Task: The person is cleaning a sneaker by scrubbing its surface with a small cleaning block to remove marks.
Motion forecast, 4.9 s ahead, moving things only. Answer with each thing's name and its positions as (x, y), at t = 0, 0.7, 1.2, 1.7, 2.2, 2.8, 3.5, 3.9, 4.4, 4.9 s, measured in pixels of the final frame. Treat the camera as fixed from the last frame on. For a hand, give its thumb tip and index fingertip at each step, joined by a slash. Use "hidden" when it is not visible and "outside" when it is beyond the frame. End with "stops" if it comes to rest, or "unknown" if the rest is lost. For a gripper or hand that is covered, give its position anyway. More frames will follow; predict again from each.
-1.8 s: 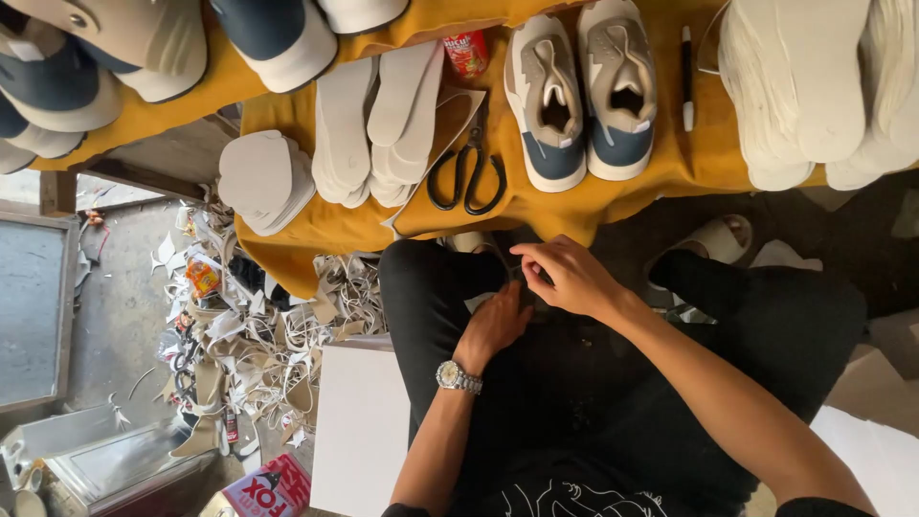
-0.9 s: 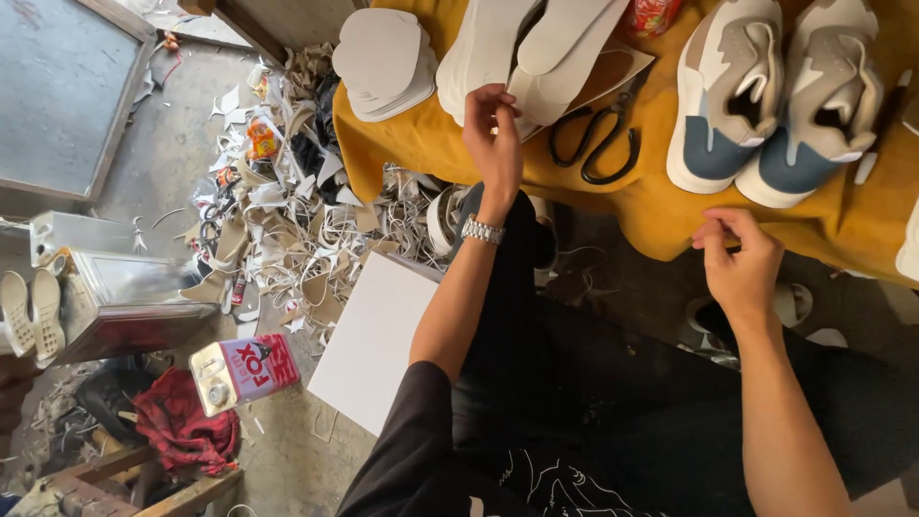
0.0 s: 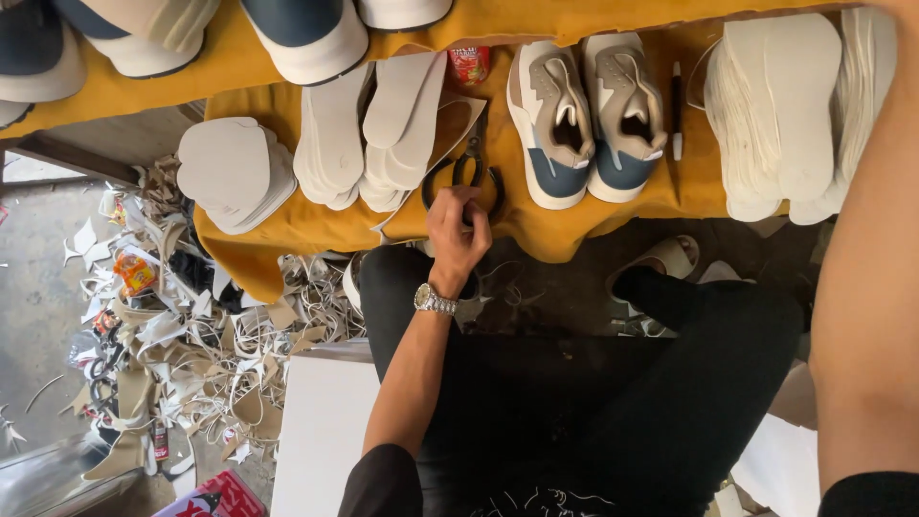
small tan cleaning block: hidden (591, 255) (579, 260) (576, 250) (548, 251) (586, 240) (666, 242) (695, 234) (704, 227) (511, 306)
white, beige and blue sneaker: (623, 115) (623, 115) (623, 115) (623, 115) (623, 115) (623, 115) (641, 98) (627, 83) (626, 305) (447, 379)
left hand: (466, 199)/(481, 191) (570, 266)/(582, 232) (562, 273)/(565, 245) (548, 246)/(547, 236) (540, 245)/(533, 221) (559, 242)/(561, 224) (619, 68)/(624, 61) (660, 83)/(622, 97) (560, 347)/(530, 304) (440, 438)/(427, 394)
right hand: (852, 44)/outside (588, 265)/(589, 233) (587, 272)/(587, 247) (590, 248)/(584, 239) (562, 254)/(560, 236) (584, 242)/(580, 237) (672, 244)/(675, 244) (700, 237)/(711, 235) (702, 237)/(706, 212) (511, 305)/(500, 293)

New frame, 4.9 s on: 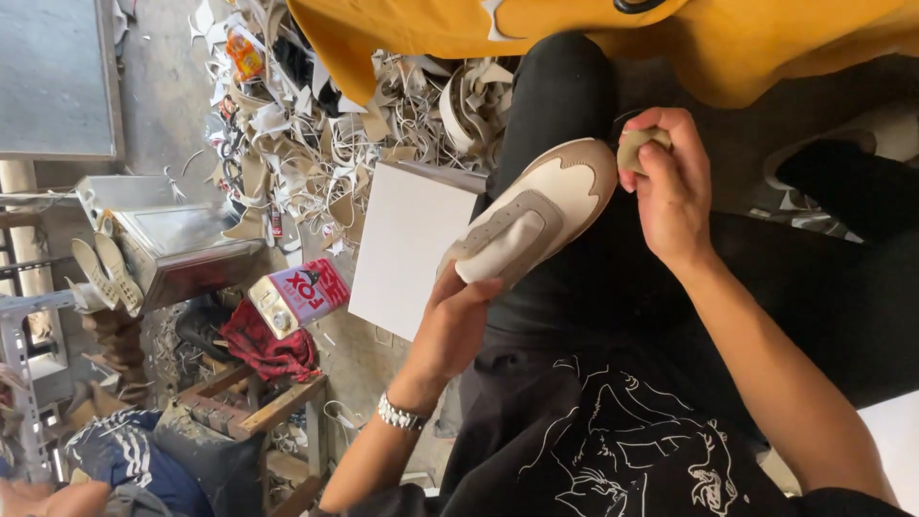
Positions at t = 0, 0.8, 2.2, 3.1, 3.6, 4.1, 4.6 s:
small tan cleaning block: (640, 148) (667, 181) (632, 206) (660, 147) (723, 129) (726, 125) (752, 116)
white, beige and blue sneaker: (534, 218) (572, 216) (567, 227) (560, 252) (557, 265) (545, 277) (545, 277)
left hand: (511, 277)/(507, 230) (553, 247)/(577, 218) (558, 253)/(579, 216) (542, 316)/(521, 330) (534, 242)/(508, 273) outside outside
right hand: (641, 147)/(632, 127) (652, 185)/(663, 163) (628, 191)/(638, 182) (650, 156)/(659, 135) (718, 131)/(719, 106) (724, 129)/(720, 110) (751, 120)/(755, 92)

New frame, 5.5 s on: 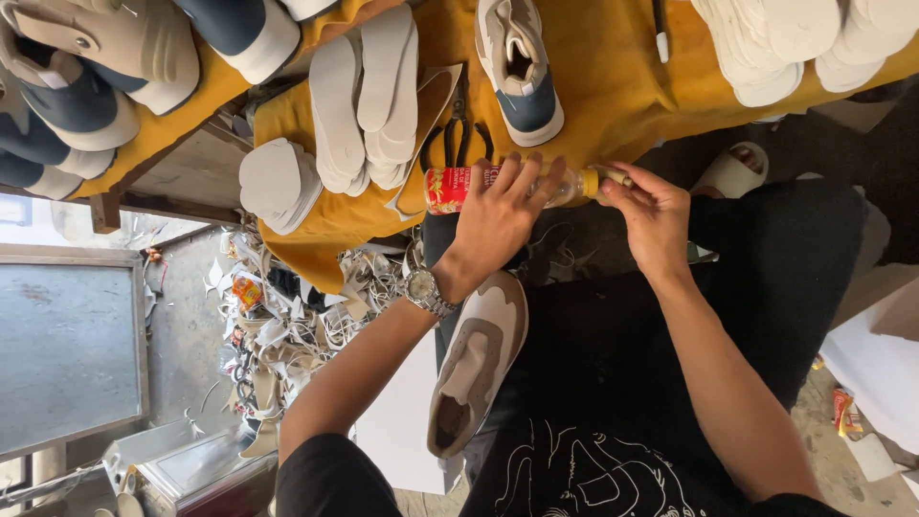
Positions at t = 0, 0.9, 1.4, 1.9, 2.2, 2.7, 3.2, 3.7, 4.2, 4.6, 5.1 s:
small tan cleaning block: (613, 175) (609, 175) (602, 182) (599, 192) (599, 185) (600, 192) (604, 184) (599, 183) (594, 198) stops
plastic bottle with red label and yellow cap: (505, 187) (506, 191) (504, 200) (497, 190) (502, 195) (507, 196) (503, 192) (483, 151) (472, 154) (490, 168) (493, 167)
left hand: (536, 188)/(555, 171) (535, 195)/(563, 169) (531, 204)/(560, 179) (531, 200)/(556, 176) (535, 203)/(558, 180) (536, 205)/(562, 177) (528, 203)/(558, 174) (501, 169)/(485, 128) (494, 170)/(480, 129) (507, 186)/(558, 164) (518, 181)/(566, 163)
right hand: (599, 185)/(607, 161) (603, 182)/(609, 157) (596, 190)/(598, 167) (584, 198)/(588, 174) (588, 191)/(594, 167) (580, 197)/(588, 173) (591, 189)/(598, 167) (598, 186)/(599, 166) (599, 199)/(585, 180) (593, 204)/(593, 189) (587, 203)/(592, 189)

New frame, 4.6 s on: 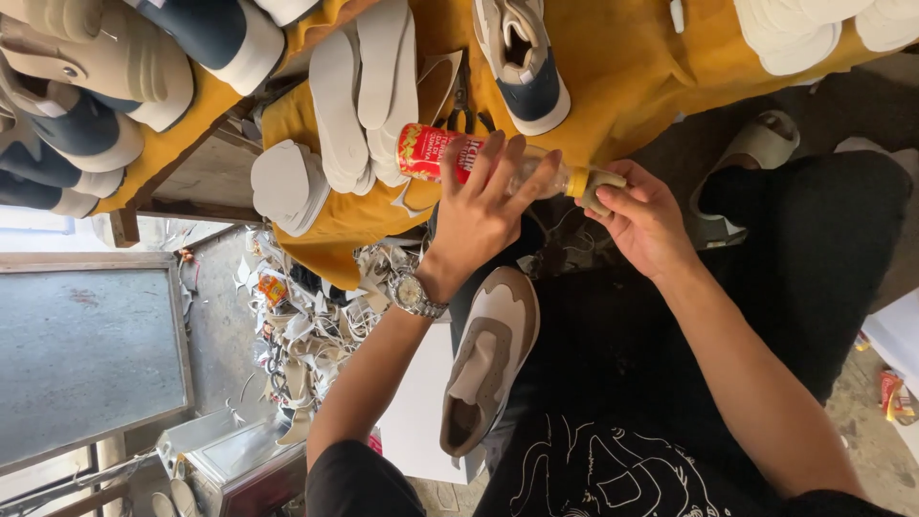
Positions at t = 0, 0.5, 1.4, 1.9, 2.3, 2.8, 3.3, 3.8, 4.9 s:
small tan cleaning block: (603, 190) (601, 191) (624, 173) (613, 189) (603, 202) (611, 187) (605, 192) (579, 202) (589, 212)
white, beige and blue sneaker: (490, 359) (490, 359) (490, 359) (490, 359) (490, 359) (490, 359) (490, 359) (485, 354) (454, 346)
plastic bottle with red label and yellow cap: (488, 162) (491, 161) (477, 149) (408, 23) (446, 14) (432, 17) (432, 17) (432, 17) hidden
left hand: (507, 179)/(558, 154) (518, 174)/(567, 153) (506, 157)/(524, 115) (445, 25)/outside outside (477, 173)/(463, 133) (395, 316)/(395, 283) (471, 417)/(478, 399) (389, 365)/(423, 340)
right hand: (602, 191)/(602, 175) (595, 191)/(599, 176) (630, 174)/(621, 160) (617, 191)/(607, 172) (611, 201)/(598, 181) (619, 188)/(605, 168) (610, 191)/(598, 173) (584, 203)/(573, 184) (594, 209)/(585, 191)

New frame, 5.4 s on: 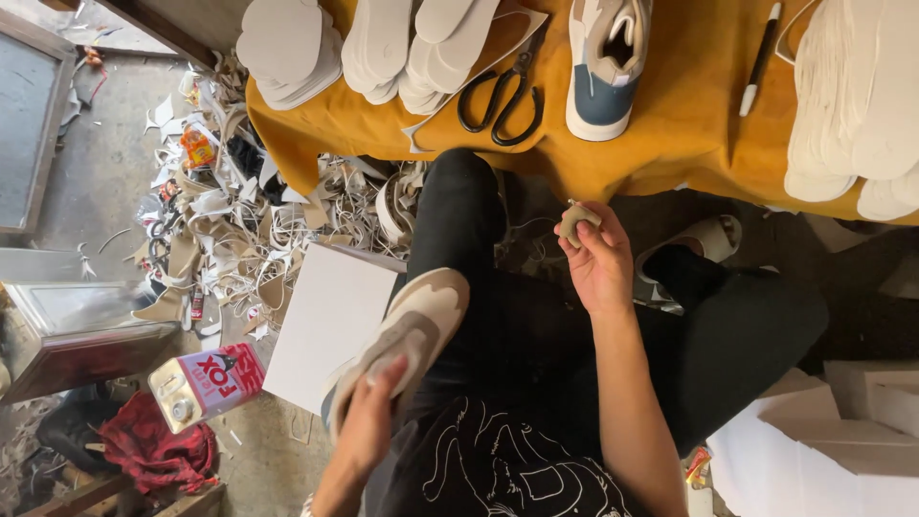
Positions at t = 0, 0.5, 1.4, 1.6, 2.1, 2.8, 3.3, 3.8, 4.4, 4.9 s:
small tan cleaning block: (577, 221) (552, 228) (517, 286) (488, 277) (458, 285) (448, 266) (445, 293) (457, 293) (459, 290) (446, 322)
white, beige and blue sneaker: (399, 348) (432, 324) (428, 293) (431, 284) (446, 282) (444, 275) (447, 273) (451, 280) stops
left hand: (398, 353)/(410, 330) (404, 332)/(429, 315) (388, 310)/(424, 295) (394, 290)/(434, 283) (389, 284)/(429, 275) (354, 268)/(423, 270) (355, 266)/(426, 270) (358, 264)/(429, 270) (375, 268)/(427, 270) (371, 284)/(434, 286)
right hand: (579, 224)/(581, 207) (555, 229)/(551, 213) (512, 288)/(516, 266) (477, 273)/(484, 262) (468, 265)/(462, 261) (447, 259)/(444, 259) (446, 283)/(438, 283) (455, 278)/(452, 278) (463, 278)/(457, 278) (432, 315)/(438, 308)

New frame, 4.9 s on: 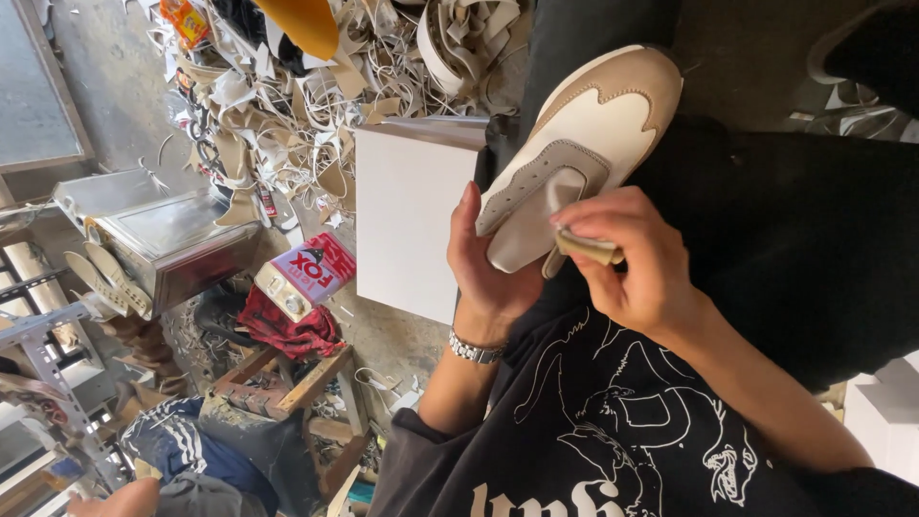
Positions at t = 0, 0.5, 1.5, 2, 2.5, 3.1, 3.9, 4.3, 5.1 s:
small tan cleaning block: (587, 246) (628, 265) (628, 230) (680, 204) (698, 158) (656, 160) (736, 109) (640, 194) (666, 183)
white, beige and blue sneaker: (574, 161) (590, 185) (602, 183) (601, 173) (578, 134) (563, 143) (579, 127) (588, 137) (572, 155)
left hand: (461, 192)/(547, 177) (537, 246)/(553, 205) (574, 239)/(571, 219) (638, 222)/(630, 188) (576, 229)/(570, 224) (576, 218)/(552, 241) (609, 172)/(579, 113) (602, 173)/(606, 163) (584, 193)/(586, 157)
right hand: (565, 238)/(571, 225) (616, 244)/(621, 254) (637, 214)/(629, 212) (668, 202)/(677, 188) (666, 164)/(695, 163) (648, 162)/(658, 153) (722, 112)/(745, 102) (633, 186)/(644, 179) (641, 168)/(659, 163)

